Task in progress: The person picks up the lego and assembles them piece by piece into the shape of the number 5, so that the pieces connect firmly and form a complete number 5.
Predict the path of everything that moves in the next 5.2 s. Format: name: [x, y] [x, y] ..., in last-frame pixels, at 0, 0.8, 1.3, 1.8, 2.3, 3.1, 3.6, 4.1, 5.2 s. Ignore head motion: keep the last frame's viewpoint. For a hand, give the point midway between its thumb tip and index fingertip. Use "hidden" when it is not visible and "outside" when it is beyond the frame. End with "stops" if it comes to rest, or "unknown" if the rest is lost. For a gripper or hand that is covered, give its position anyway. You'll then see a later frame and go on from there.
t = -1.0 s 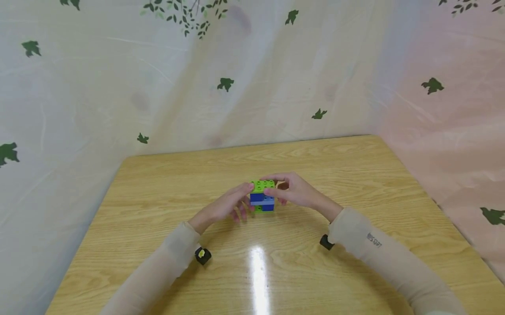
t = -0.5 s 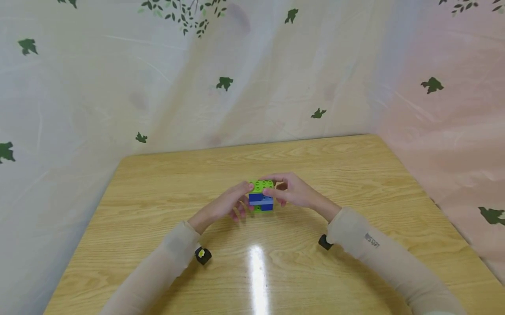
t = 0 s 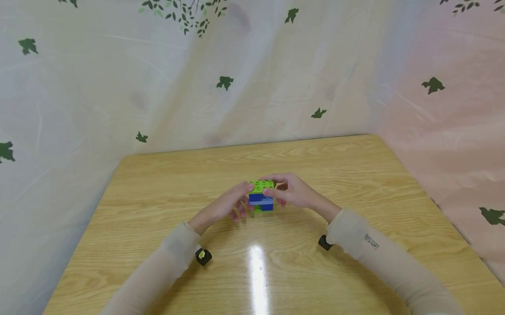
left hand: [255, 189] [252, 181] [254, 186] [252, 188] [253, 189] [253, 175] [251, 172] [251, 169] [250, 175]
right hand: [262, 187] [265, 184] [272, 186] [272, 189] [272, 189] [273, 174] [271, 171] [269, 169] [266, 170]

